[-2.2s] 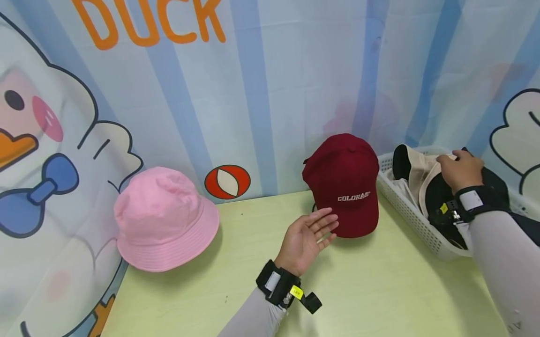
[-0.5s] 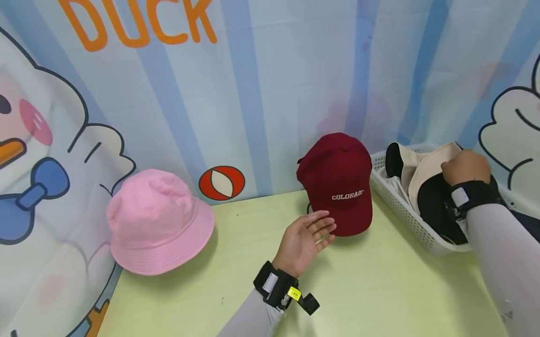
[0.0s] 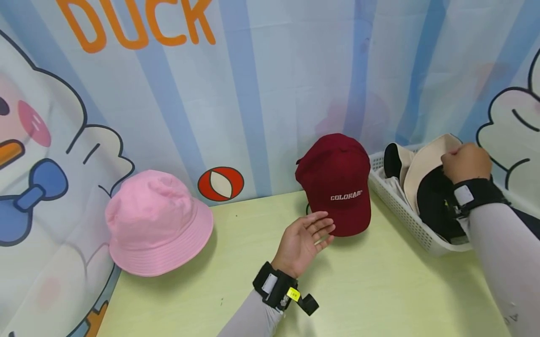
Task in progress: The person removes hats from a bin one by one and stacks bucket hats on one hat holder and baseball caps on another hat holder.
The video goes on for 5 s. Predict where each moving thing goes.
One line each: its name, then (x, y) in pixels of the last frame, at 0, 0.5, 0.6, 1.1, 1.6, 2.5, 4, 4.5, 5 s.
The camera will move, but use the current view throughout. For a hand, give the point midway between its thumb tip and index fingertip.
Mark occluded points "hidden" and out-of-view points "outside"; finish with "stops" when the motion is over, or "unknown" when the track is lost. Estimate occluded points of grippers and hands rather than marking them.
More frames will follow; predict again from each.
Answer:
black bucket hat with beige lining: (435, 183) (434, 170) (433, 167) (429, 153) (420, 147) (418, 149) (415, 171) (387, 191) (363, 210)
left hand: (317, 212) (316, 212) (316, 212) (315, 212) (315, 211) (312, 209) (310, 205) (310, 204) (298, 200)
right hand: (437, 161) (439, 143) (439, 141) (437, 126) (432, 122) (436, 126) (452, 159) (419, 185) (393, 202)

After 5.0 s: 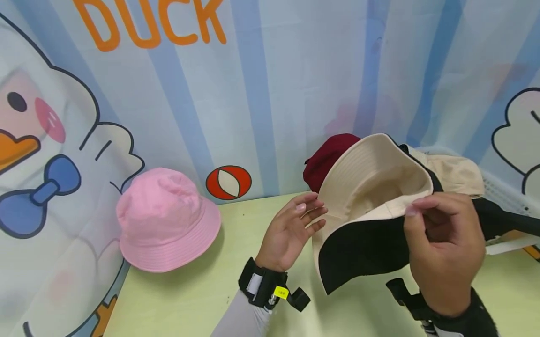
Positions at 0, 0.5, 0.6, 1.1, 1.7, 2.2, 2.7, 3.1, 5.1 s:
black bucket hat with beige lining: (375, 212) (361, 216) (359, 217) (353, 218) (350, 231) (348, 240) (339, 236) (329, 234) (313, 228)
left hand: (307, 200) (313, 205) (318, 208) (338, 223) (334, 218) (322, 214) (309, 206) (294, 201) (259, 188)
right hand: (405, 204) (386, 207) (383, 206) (370, 207) (362, 210) (375, 197) (419, 183) (388, 184) (362, 282)

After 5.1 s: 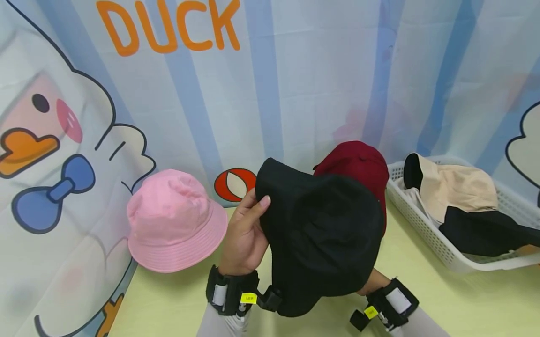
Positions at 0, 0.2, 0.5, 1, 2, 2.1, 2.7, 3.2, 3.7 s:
black bucket hat with beige lining: (321, 234) (313, 231) (309, 227) (303, 218) (286, 214) (284, 213) (253, 210) (232, 202) (207, 190)
left hand: (269, 192) (263, 186) (258, 185) (250, 182) (233, 180) (230, 181) (196, 184) (177, 181) (147, 176)
right hand: (369, 291) (355, 279) unknown

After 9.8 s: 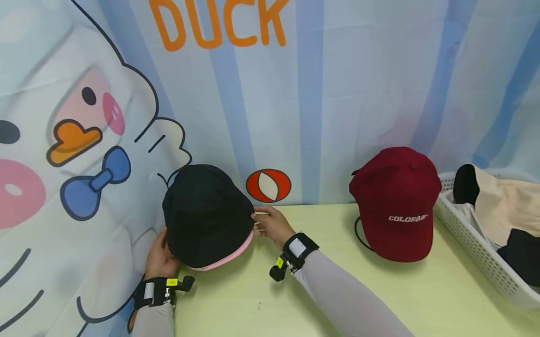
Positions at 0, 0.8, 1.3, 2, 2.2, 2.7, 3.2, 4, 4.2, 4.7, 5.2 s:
right hand: (253, 208) (259, 212) (262, 215) (269, 224) (275, 226) (286, 228) (296, 227) (316, 224) (323, 224) (349, 222) (385, 224)

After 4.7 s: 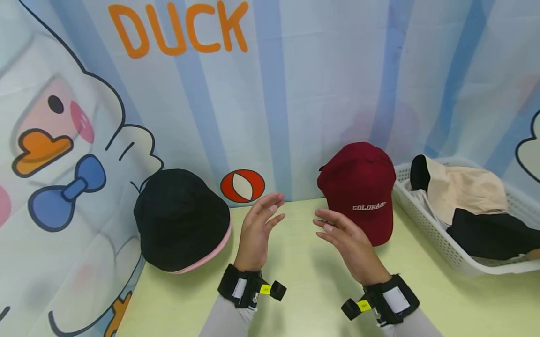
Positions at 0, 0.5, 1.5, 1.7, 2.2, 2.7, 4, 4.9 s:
black baseball cap: (491, 235) (491, 235) (491, 235) (491, 235) (491, 235) (491, 235) (496, 234) (502, 223)
left hand: (276, 198) (282, 201) (286, 203) (286, 203) (287, 204) (288, 204) (293, 207) (296, 210)
right hand: (318, 215) (349, 214) (404, 225) (414, 226) (442, 225) (466, 220) (511, 239) (514, 237)

